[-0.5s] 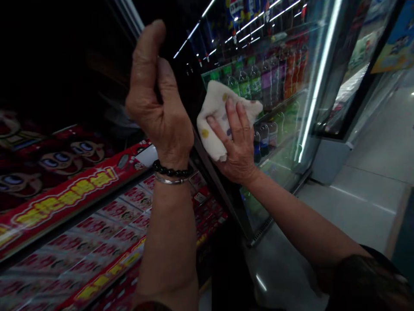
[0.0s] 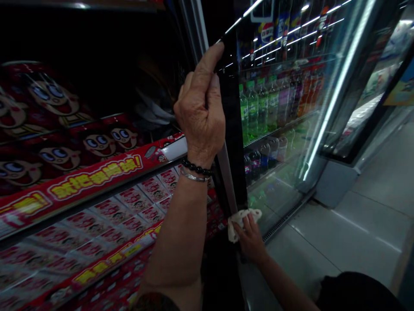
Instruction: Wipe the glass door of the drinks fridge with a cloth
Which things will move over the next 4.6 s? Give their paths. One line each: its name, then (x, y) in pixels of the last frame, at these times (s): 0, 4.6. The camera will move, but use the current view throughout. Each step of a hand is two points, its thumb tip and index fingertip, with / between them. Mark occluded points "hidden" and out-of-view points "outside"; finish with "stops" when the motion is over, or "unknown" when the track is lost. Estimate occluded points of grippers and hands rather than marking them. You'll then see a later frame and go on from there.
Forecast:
left hand: (222, 79)/(223, 43) (226, 88)/(219, 62)

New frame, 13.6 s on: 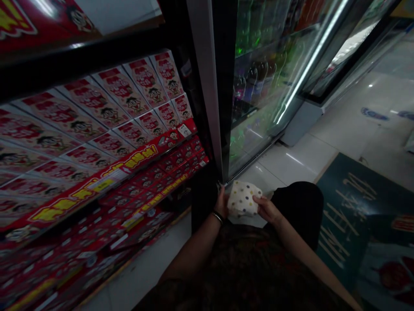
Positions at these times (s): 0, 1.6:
left hand: (223, 185)/(238, 192) (235, 190)/(240, 191)
right hand: (253, 197)/(249, 195) (242, 202)/(241, 200)

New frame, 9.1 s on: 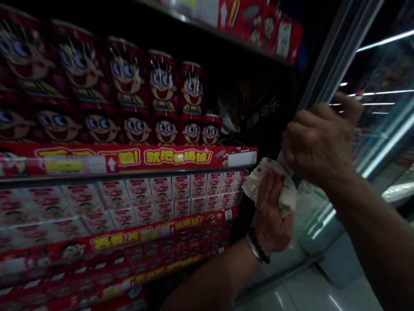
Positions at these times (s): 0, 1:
white polka-dot cloth: (270, 184) outside
left hand: (294, 207)/(282, 175) outside
right hand: (286, 135)/(291, 146) (281, 148)/(279, 154)

